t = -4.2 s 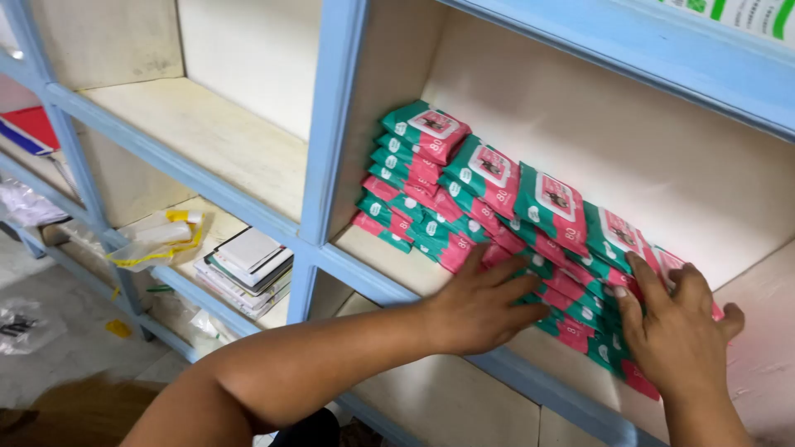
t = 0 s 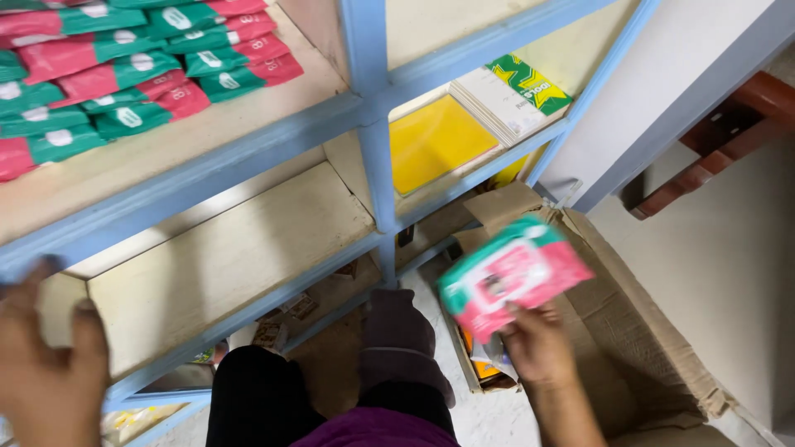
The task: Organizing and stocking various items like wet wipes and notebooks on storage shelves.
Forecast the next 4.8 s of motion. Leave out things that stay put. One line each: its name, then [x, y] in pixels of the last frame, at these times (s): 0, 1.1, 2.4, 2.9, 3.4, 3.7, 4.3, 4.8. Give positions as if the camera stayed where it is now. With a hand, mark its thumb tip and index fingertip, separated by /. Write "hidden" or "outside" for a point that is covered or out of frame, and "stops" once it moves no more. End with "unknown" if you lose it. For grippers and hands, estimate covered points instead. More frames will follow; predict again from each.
pink and teal wet wipes pack: [515, 276] [283, 387] [310, 402] [264, 352] [117, 273] [71, 262] outside outside
open brown cardboard box: [609, 335] [569, 328] hidden hidden hidden hidden hidden hidden
left hand: [109, 315]/[52, 273] [254, 412]/[255, 371] [278, 432]/[278, 381] [251, 404]/[250, 375] [72, 356]/[67, 315] [71, 339]/[46, 289] outside outside
right hand: [511, 308]/[519, 280] [508, 381]/[531, 365] [354, 347]/[341, 338] unknown

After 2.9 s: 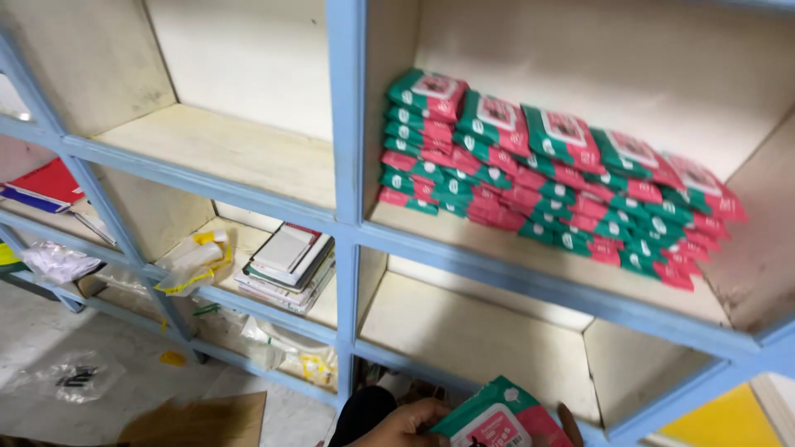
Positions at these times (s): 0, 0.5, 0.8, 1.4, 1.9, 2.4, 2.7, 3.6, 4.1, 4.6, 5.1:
pink and teal wet wipes pack: [497, 425] [510, 307] [499, 284] [514, 128] [506, 100] [517, 106] hidden hidden hidden hidden hidden
left hand: [444, 443]/[456, 422] [460, 329]/[469, 304] [463, 319]/[471, 283] [486, 185]/[493, 139] [492, 124]/[498, 104] [483, 175]/[491, 143] [358, 306]/[369, 291] [388, 424]/[399, 420] [427, 436]/[439, 436] [451, 445]/[463, 438] [474, 433]/[483, 424]

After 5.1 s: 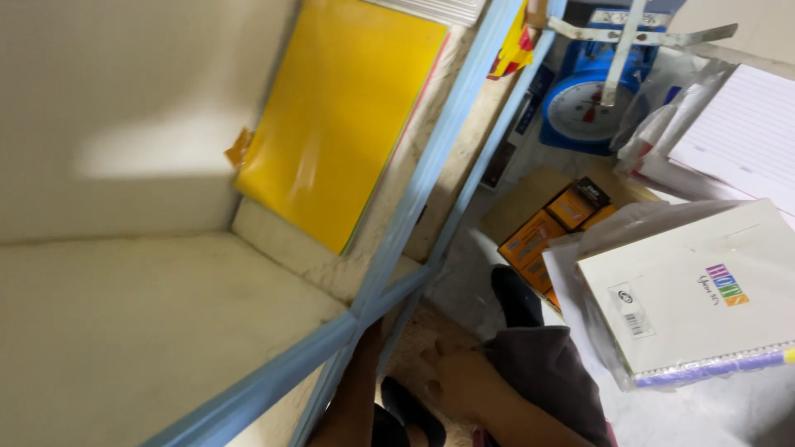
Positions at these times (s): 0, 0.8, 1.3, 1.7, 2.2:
wrapped bundle of white spiral notebooks: [689, 288] [689, 288] [689, 288] [689, 288] [667, 330]
left hand: [402, 316]/[396, 296] [404, 307]/[398, 282] [398, 339]/[393, 315] outside/[361, 443] outside
right hand: [429, 388]/[424, 355] [412, 367]/[402, 336] [403, 333]/[405, 314] [794, 339]/outside [749, 349]/[790, 344]

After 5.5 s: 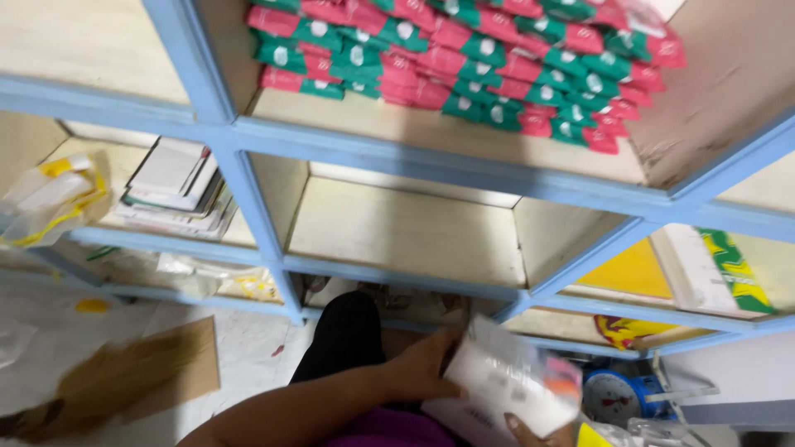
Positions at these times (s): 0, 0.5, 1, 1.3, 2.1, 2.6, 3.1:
wrapped bundle of white spiral notebooks: [509, 385] [503, 399] [502, 399] [512, 405] hidden hidden [526, 403]
left hand: [461, 392]/[464, 327] [448, 412]/[464, 351] [450, 404]/[469, 345] [461, 411]/[477, 351] unknown

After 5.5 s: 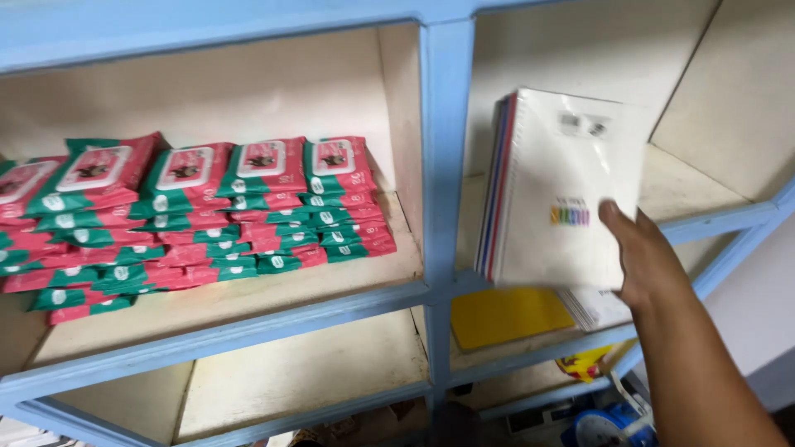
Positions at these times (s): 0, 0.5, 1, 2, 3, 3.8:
wrapped bundle of white spiral notebooks: [565, 192] [495, 209] [488, 223] [507, 253] stops
right hand: [602, 208]/[590, 209] [507, 194]/[503, 210] [495, 210]/[503, 214] outside outside outside

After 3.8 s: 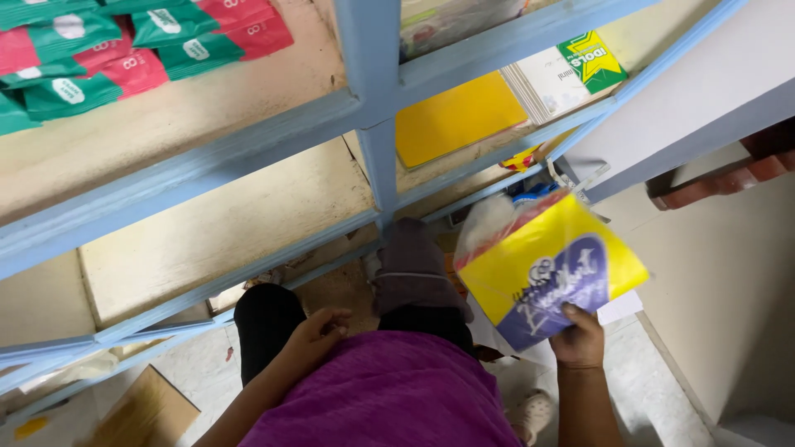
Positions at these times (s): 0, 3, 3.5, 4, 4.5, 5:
yellow and purple wrapped paper pad pack: [551, 273] [469, 290] [517, 217] [506, 156] hidden hidden
left hand: [344, 331]/[349, 314] [383, 333]/[394, 311] [332, 347]/[339, 330] [328, 383]/[331, 368] [339, 353]/[345, 338] [343, 348]/[350, 332]
right hand: [568, 309]/[576, 273] [503, 316]/[508, 290] [549, 216]/[541, 198] [504, 135]/[500, 126] [512, 136]/[505, 136] [496, 101]/[492, 111]

